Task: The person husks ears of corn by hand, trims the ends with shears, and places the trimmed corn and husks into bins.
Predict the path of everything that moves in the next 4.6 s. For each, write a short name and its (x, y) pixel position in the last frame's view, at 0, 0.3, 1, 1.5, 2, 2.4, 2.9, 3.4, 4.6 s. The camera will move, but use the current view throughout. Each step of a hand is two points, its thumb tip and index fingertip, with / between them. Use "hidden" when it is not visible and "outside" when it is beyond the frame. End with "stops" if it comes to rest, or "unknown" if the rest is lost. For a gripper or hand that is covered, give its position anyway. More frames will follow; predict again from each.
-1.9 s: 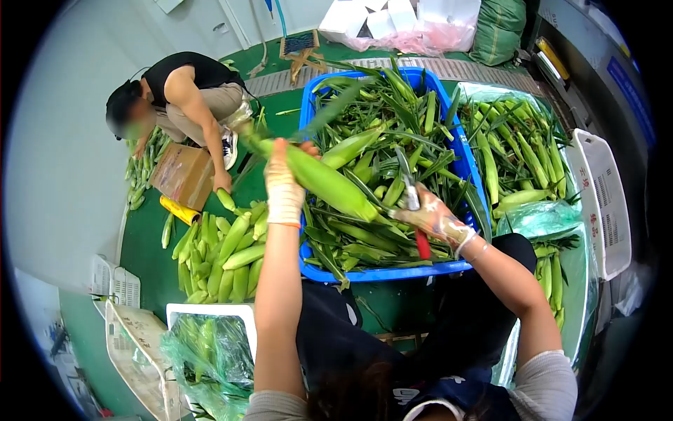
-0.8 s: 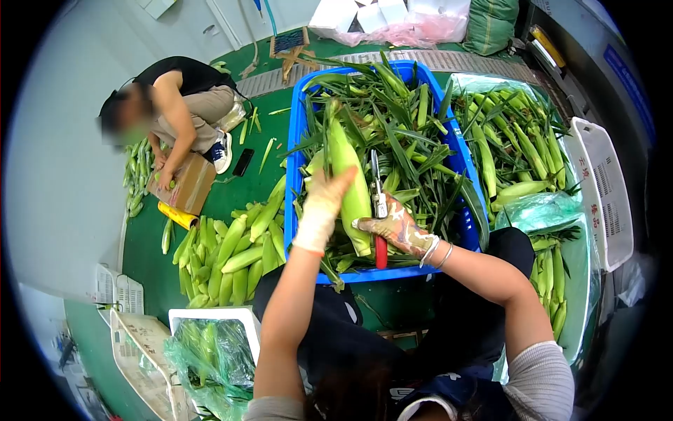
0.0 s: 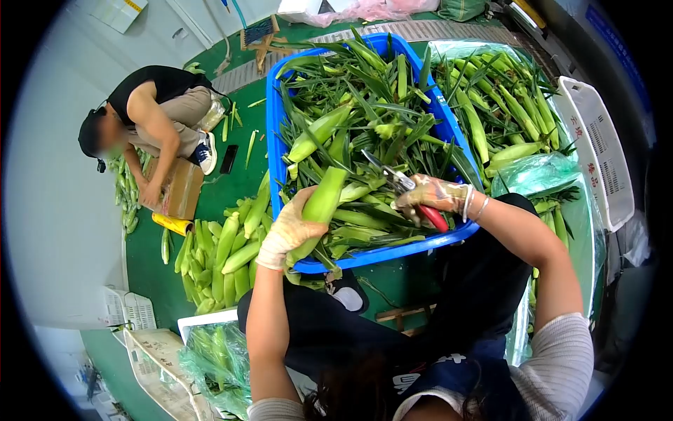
red-handled shears: (405, 186) (516, 182) (536, 210) (569, 178) (409, 208) (371, 207) (403, 197) (384, 188) (363, 218)
green ear of corn: (318, 213) (221, 205) hidden hidden (241, 227) stops
green ear of corn: hidden hidden hidden (563, 155) (299, 165) (296, 165) (303, 175) (307, 192) (305, 243)
left hand: (327, 230)/(319, 189) (234, 211)/(230, 199) (246, 216)/(240, 212) (355, 168)/(352, 153) (245, 155)/(257, 153) (241, 164)/(254, 158) (245, 156)/(266, 153) (248, 160)/(274, 161) (328, 227)/(327, 214)
right hand: (396, 210)/(409, 211) (507, 204)/(500, 202) (534, 203)/(535, 211) (559, 175)/(572, 173) (393, 229)/(408, 188) (354, 222)/(359, 210) (378, 206)/(388, 208) (367, 218)/(372, 203) (361, 247)/(347, 210)

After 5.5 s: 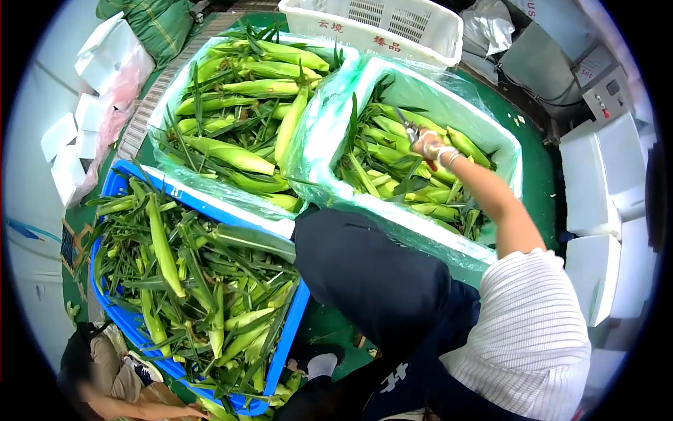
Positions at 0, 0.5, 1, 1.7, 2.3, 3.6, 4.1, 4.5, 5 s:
red-handled shears: (353, 198) (392, 136) (148, 330) (215, 375) (184, 350) (203, 346) (213, 329) (124, 279) (221, 357)
green ear of corn: hidden hidden (159, 365) (166, 382) (168, 390) hidden (225, 360) (210, 375) (217, 402)

